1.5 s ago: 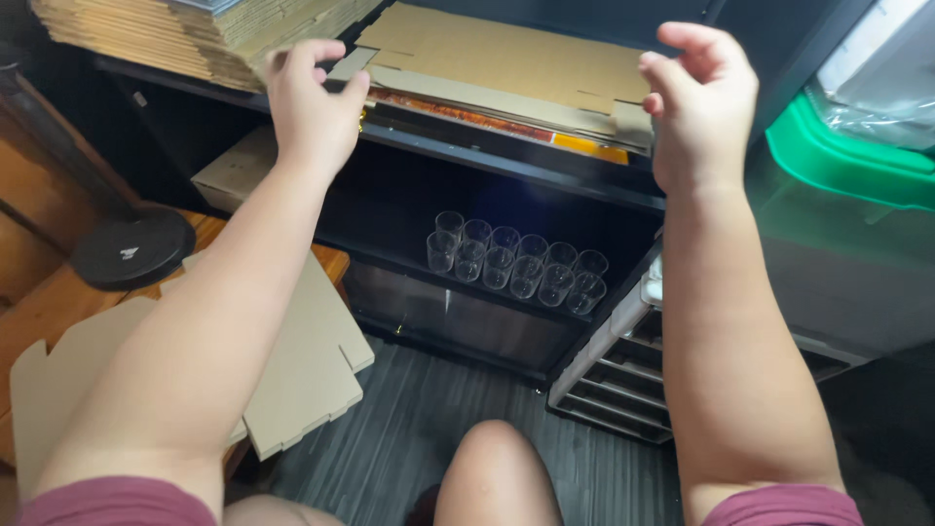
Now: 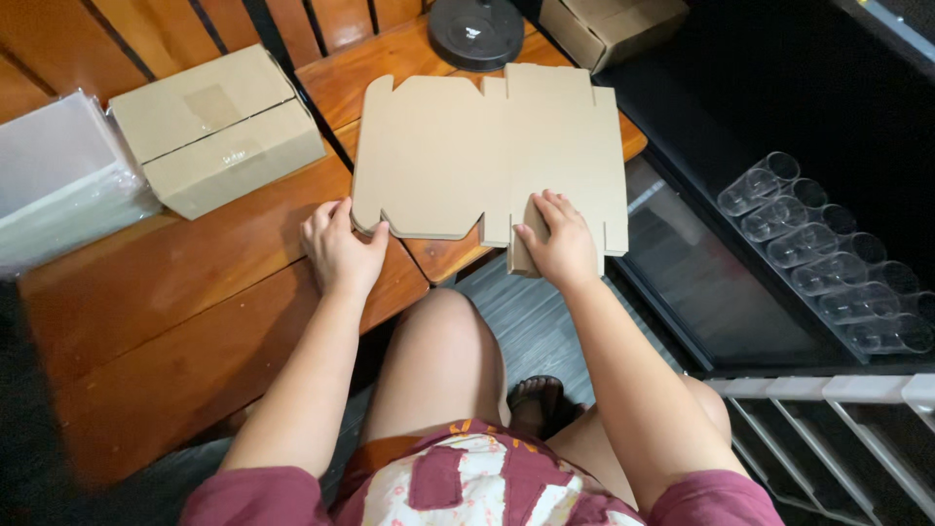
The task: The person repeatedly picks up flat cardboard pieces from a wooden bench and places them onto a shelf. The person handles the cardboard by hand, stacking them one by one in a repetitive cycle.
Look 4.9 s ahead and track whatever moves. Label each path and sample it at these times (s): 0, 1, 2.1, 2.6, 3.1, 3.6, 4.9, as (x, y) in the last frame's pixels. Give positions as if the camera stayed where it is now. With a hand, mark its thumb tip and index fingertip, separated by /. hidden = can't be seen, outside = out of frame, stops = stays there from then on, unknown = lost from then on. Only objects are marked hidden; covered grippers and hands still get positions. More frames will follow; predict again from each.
flat die-cut cardboard box blank: (491, 164) (491, 164) (490, 162) (493, 163) (489, 162) (492, 158) (566, 169)
left hand: (382, 229)/(349, 202) (381, 225)/(351, 200) (356, 190)/(331, 174) (370, 194)/(352, 176) (353, 190)/(342, 174) (339, 133)/(370, 125) (520, 154)/(493, 148)
right hand: (519, 228)/(534, 196) (518, 226)/(535, 196) (560, 209)/(571, 191) (615, 224)/(634, 220) (629, 221)/(639, 213) (619, 234)/(637, 216) (590, 243)/(614, 223)

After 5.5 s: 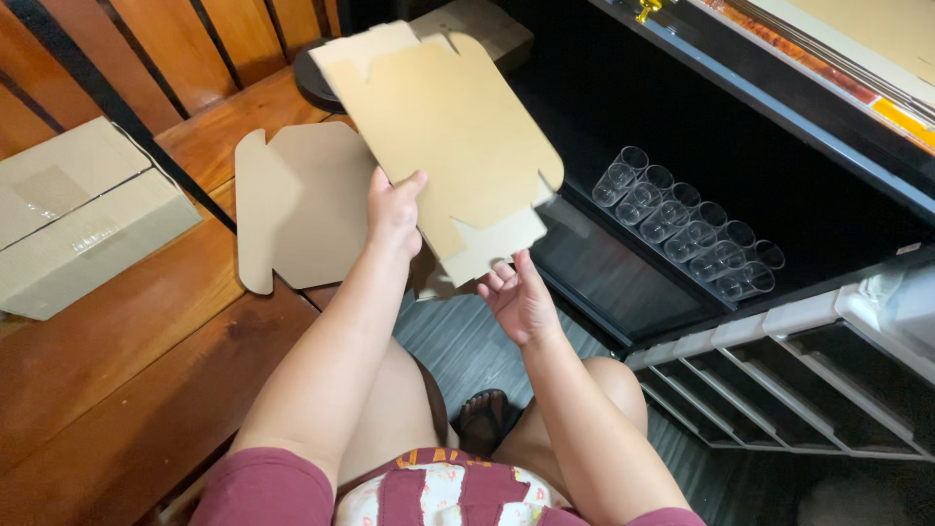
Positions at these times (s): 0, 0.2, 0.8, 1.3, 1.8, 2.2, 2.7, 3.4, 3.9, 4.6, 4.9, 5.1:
flat die-cut cardboard box blank: (441, 149) (409, 120) (397, 127) (437, 97) outside outside outside outside outside outside (897, 9) (897, 9)
left hand: (425, 169)/(404, 154) (427, 164)/(396, 157) (285, 155)/(282, 151) (286, 167)/(285, 169) (536, 32)/(528, 54) outside outside outside outside outside (633, 31)/(597, 23) (558, 159)/(542, 150)
right hand: (524, 253)/(510, 253) (487, 239)/(487, 236) (503, 226)/(514, 223) (586, 197)/(605, 184) (934, 164)/outside outside outside outside outside outside outside (893, 139)/outside

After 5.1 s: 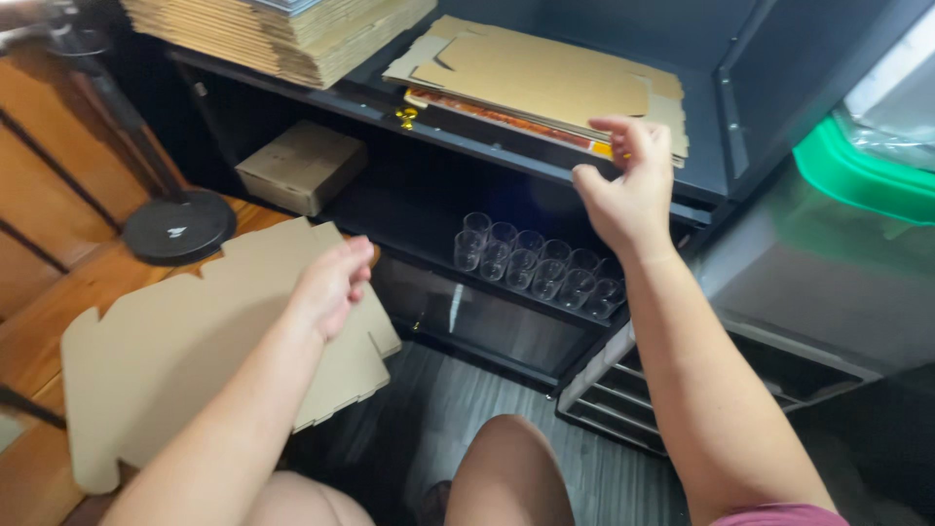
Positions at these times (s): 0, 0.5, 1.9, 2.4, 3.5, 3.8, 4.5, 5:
flat die-cut cardboard box blank: (226, 339) (226, 339) (226, 339) (226, 339) (226, 339) (226, 339) (123, 371) (120, 375)
left hand: (371, 250)/(364, 244) (191, 406)/(180, 403) (116, 446)/(57, 455) (118, 447)/(57, 451) (109, 449)/(64, 442) (112, 446)/(67, 442) (88, 458)/(46, 443) (89, 471)/(49, 459)
right hand: (588, 172)/(592, 122) (416, 302)/(415, 286) (277, 380)/(276, 347) (279, 380)/(278, 346) (277, 379)/(279, 346) (278, 379)/(279, 346) (356, 343)/(371, 313) (374, 350)/(400, 327)

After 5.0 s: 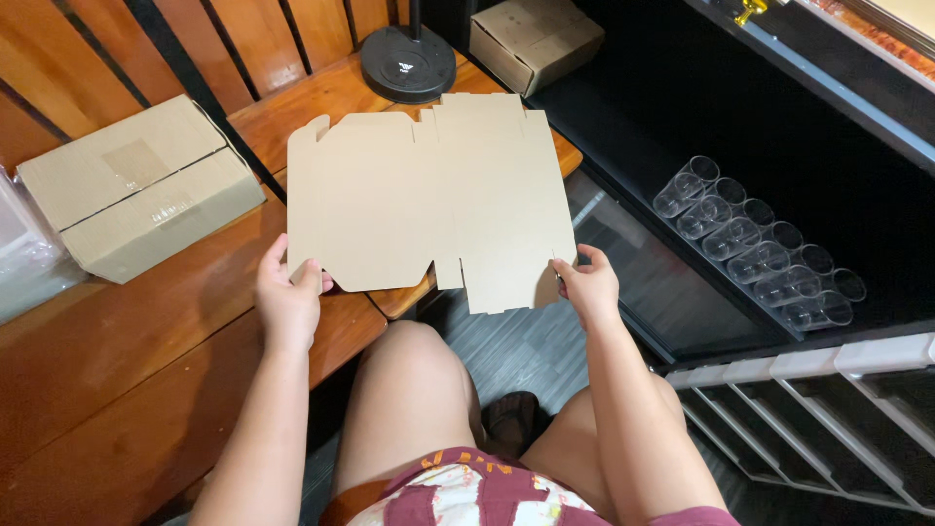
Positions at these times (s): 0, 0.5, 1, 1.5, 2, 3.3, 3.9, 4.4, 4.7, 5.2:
flat die-cut cardboard box blank: (432, 202) (450, 201) (455, 197) (438, 199) (456, 197) (496, 212) (541, 172) (891, 14) outside outside
left hand: (312, 264)/(285, 241) (320, 236)/(298, 233) (377, 243)/(369, 233) (382, 244)/(371, 230) (425, 242)/(404, 232) (415, 239)/(404, 212) (413, 227)/(407, 173) (643, 89)/(665, 5) outside outside
right hand: (557, 262)/(583, 249) (588, 244)/(596, 238) (549, 211)/(555, 190) (444, 292)/(436, 273) (442, 290)/(463, 258) (555, 283)/(569, 258) (619, 282)/(645, 234) outside outside outside

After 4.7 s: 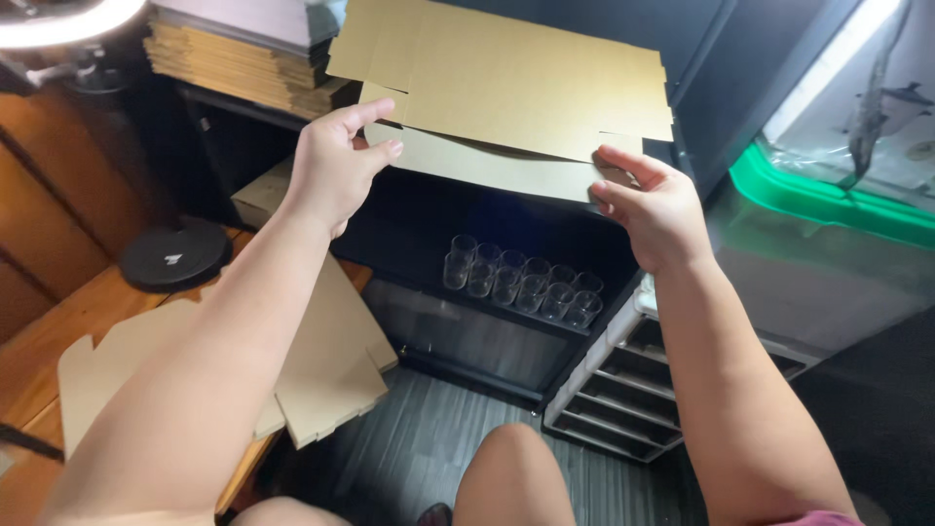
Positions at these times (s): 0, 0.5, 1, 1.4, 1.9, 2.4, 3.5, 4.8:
flat die-cut cardboard box blank: (500, 96) (541, 74) (531, 100) (526, 115) (525, 118) (530, 120) (521, 122) hidden
left hand: (397, 145)/(386, 103) (438, 101)/(440, 69) (440, 113)/(445, 85) (440, 124)/(431, 89) (437, 123)/(423, 99) (439, 123)/(423, 99) (388, 227)/(380, 212) (122, 509)/(54, 509)
right hand: (585, 188)/(604, 149) (603, 135)/(608, 112) (587, 140)/(593, 123) (589, 157)/(594, 135) (587, 162)/(601, 134) (587, 164)/(600, 137) (593, 152)/(601, 128) (282, 406)/(283, 377)

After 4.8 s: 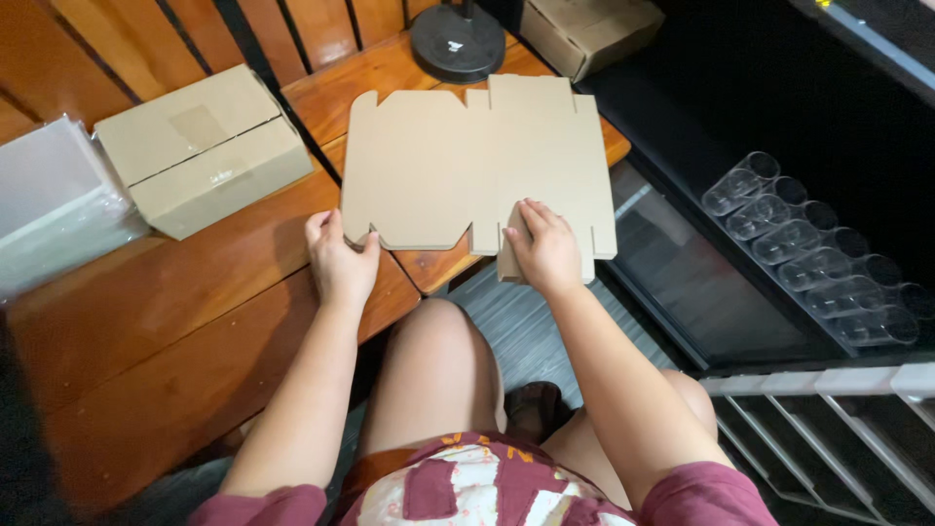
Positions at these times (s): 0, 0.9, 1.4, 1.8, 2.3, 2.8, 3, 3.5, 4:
left hand: (372, 239)/(337, 212) (373, 234)/(338, 214) (370, 233)/(335, 207) (371, 223)/(336, 202) (366, 223)/(336, 200) (347, 197)/(328, 180) (367, 188)/(345, 171) (368, 215)/(338, 185) (373, 137)/(383, 127)
right hand: (507, 229)/(519, 203) (510, 230)/(521, 203) (510, 229)/(520, 202) (510, 228)/(521, 202) (510, 228)/(522, 202) (519, 227)/(529, 204) (588, 223)/(606, 209) (609, 244)/(630, 237) (629, 241)/(637, 233)

